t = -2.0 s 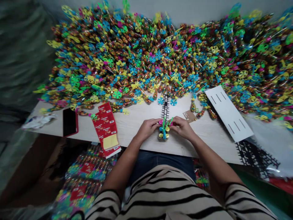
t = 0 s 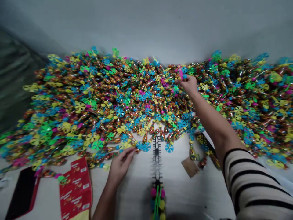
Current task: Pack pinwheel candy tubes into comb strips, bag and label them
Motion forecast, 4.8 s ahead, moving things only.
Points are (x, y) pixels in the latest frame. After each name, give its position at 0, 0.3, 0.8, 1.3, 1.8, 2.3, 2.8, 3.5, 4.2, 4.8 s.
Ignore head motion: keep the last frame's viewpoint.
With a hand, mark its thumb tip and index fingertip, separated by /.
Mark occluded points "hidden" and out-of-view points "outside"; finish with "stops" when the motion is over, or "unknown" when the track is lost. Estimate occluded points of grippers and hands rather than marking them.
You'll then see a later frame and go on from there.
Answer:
black comb strip: (157, 174) (157, 174) (157, 174) (157, 174) (157, 174) (161, 174) (163, 175) (166, 177) (164, 176) (163, 177)
pinwheel candy tube, yellow cap: hidden (159, 140) (150, 173) (156, 181) (156, 183) (157, 179) (159, 180) (164, 185) (161, 186) (160, 186)
pinwheel candy tube, blue cap and pink wheel: hidden (168, 139) (178, 180) (173, 182) (170, 185) (165, 189) (168, 187) (173, 190) (169, 185) (167, 185)
left hand: (135, 152)/(136, 148) (161, 150)/(160, 140) (152, 180)/(152, 170) (155, 186)/(158, 176) (156, 187)/(161, 180) (156, 183)/(161, 175) (159, 185)/(163, 178) (162, 191)/(167, 179) (158, 213)/(156, 182) (154, 125)/(159, 122)

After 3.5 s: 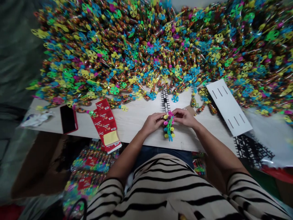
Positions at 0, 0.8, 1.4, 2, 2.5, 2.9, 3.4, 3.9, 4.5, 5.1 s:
pinwheel candy tube, pink cap and green wheel: hidden hidden hidden (162, 66) (154, 107) (158, 110) (163, 112) (162, 110) (161, 113) (161, 113)
pinwheel candy tube, yellow wheel: hidden hidden (185, 69) (189, 91) (174, 109) (171, 112) (172, 111) (168, 110) (167, 113) (167, 113)
pinwheel candy tube, blue wheel: hidden hidden hidden hidden hidden hidden hidden hidden (185, 82) (198, 65)
left hand: (164, 120)/(168, 114) (160, 128)/(159, 115) (159, 74)/(164, 72) (166, 67)/(165, 68) (158, 110)/(156, 107) (157, 113)/(159, 108) (161, 115)/(164, 110) (160, 113)/(164, 109) (152, 90)/(156, 88) (172, 64)/(175, 67)
right hand: (172, 121)/(170, 116) (176, 122)/(170, 112) (184, 68)/(182, 66) (185, 91)/(186, 91) (172, 113)/(171, 111) (171, 115)/(171, 111) (169, 114)/(169, 112) (166, 113)/(169, 113) (187, 81)/(183, 80) (191, 65)/(192, 63)

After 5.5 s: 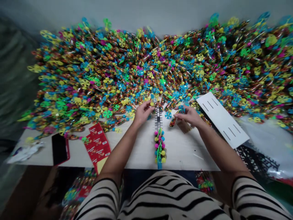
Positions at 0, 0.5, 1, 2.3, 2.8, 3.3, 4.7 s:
pinwheel candy tube, yellow cap: (152, 105) (151, 126) (156, 128) (157, 128) (157, 128) (157, 128) hidden
pinwheel candy tube, blue wheel: (178, 116) (173, 124) (167, 127) (163, 129) (163, 129) (163, 129) hidden
pinwheel candy tube, blue cap: hidden hidden hidden hidden hidden (175, 96) (156, 123)
pinwheel candy tube, yellow cap: hidden hidden hidden hidden (188, 101) hidden (165, 123)
left hand: (154, 107)/(153, 102) (153, 129)/(152, 124) (155, 131)/(157, 125) (151, 107)/(156, 104) (155, 105)/(155, 104) (173, 101)/(175, 101) (154, 125)/(158, 121)
right hand: (175, 115)/(175, 111) (173, 128)/(171, 120) (165, 133)/(164, 129) (174, 107)/(170, 107) (188, 101)/(187, 98) unknown

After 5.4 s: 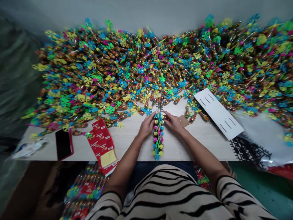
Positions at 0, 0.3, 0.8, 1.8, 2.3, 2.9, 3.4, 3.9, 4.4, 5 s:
pinwheel candy tube, pink cap: hidden hidden hidden hidden hidden (153, 92) (148, 98) (153, 115) (154, 115) (155, 115)
pinwheel candy tube, pink cap and green wheel: hidden hidden hidden hidden (165, 67) (160, 89) (163, 92) (165, 112) (164, 114) (161, 114)
left hand: (154, 120)/(156, 112) (154, 123)/(154, 113) (143, 118)/(142, 111) (133, 108)/(134, 105) (127, 102)/(125, 98) (156, 91)/(155, 88) (152, 98)/(150, 94) (154, 117)/(156, 112) (154, 117)/(156, 113) (148, 110)/(151, 103)
right hand: (164, 120)/(162, 110) (163, 121)/(160, 114) (190, 77)/(198, 67) (170, 99)/(167, 93) (163, 70)/(168, 68) (157, 92)/(156, 82) (157, 94)/(162, 92) (163, 116)/(165, 113) (164, 116)/(164, 113) (172, 97)/(171, 95)

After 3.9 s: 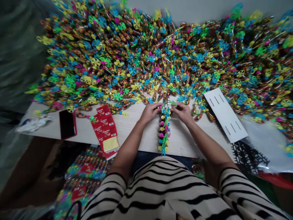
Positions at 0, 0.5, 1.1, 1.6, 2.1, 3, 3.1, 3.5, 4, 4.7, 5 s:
black comb strip: (164, 125) (164, 125) (164, 125) (164, 125) (164, 125) (164, 125) (164, 125) (161, 128) stops
pinwheel candy tube, yellow wheel: hidden hidden hidden (168, 84) (156, 89) (161, 104) (161, 104) (161, 103) stops
pinwheel candy tube, blue wheel: hidden hidden hidden hidden (188, 77) (171, 104) (171, 104) (168, 104) stops
pinwheel candy tube, pink cap and orange wheel: hidden hidden hidden hidden hidden hidden hidden hidden hidden (184, 76) (194, 70)
left hand: (160, 110)/(163, 105) (159, 110)/(163, 106) (155, 102)/(159, 95) (168, 85)/(167, 87) (157, 95)/(155, 95) (159, 107)/(160, 104) (159, 106)/(160, 104) (159, 106)/(163, 103) (159, 106)/(162, 102) (157, 95)/(157, 92) (158, 92)/(159, 89)
right hand: (171, 109)/(172, 107) (171, 110)/(170, 107) (182, 92)/(180, 90) (169, 94)/(170, 90) (187, 78)/(185, 77) (170, 107)/(171, 106) (169, 107)/(170, 106) (166, 107)/(168, 107) (177, 89)/(174, 89) (181, 79)/(185, 78) (187, 73)/(190, 70)

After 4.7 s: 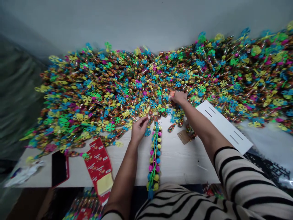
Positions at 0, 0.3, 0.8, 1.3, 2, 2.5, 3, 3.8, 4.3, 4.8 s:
black comb strip: (155, 159) (155, 159) (155, 159) (155, 159) (156, 158) (155, 155) (157, 150) (159, 176) (171, 181) (171, 181)
white slotted card: (225, 128) (225, 128) (225, 128) (225, 128) (225, 128) (225, 128) (229, 133) (173, 183) (186, 184) (186, 184)
clear plastic bag: (268, 147) (268, 147) (268, 147) (268, 147) (268, 147) (268, 147) (268, 147) (268, 147) (268, 147) (282, 146)
pinwheel candy tube, pink cap: hidden hidden (147, 112) (149, 119) (155, 124) (155, 123) (156, 121) hidden hidden hidden
pinwheel candy tube, pink cap and orange wheel: (173, 95) (180, 90) (169, 92) (174, 106) (161, 124) (160, 124) (161, 123) hidden hidden hidden
left hand: (148, 121)/(149, 117) (149, 118)/(149, 114) (151, 116)/(150, 114) (152, 122)/(151, 119) (154, 126)/(158, 123) (152, 127)/(155, 119) (144, 146)/(146, 141) (151, 158)/(150, 145) (147, 161)/(141, 148) (146, 165)/(140, 151)
right hand: (171, 98)/(174, 96) (174, 92)/(176, 89) (168, 96)/(169, 94) (171, 110)/(171, 110) (160, 126)/(162, 126) (172, 124)/(170, 118) (227, 123)/(235, 122) (173, 157)/(170, 154) (204, 147)/(202, 144) (263, 137)/(261, 138)

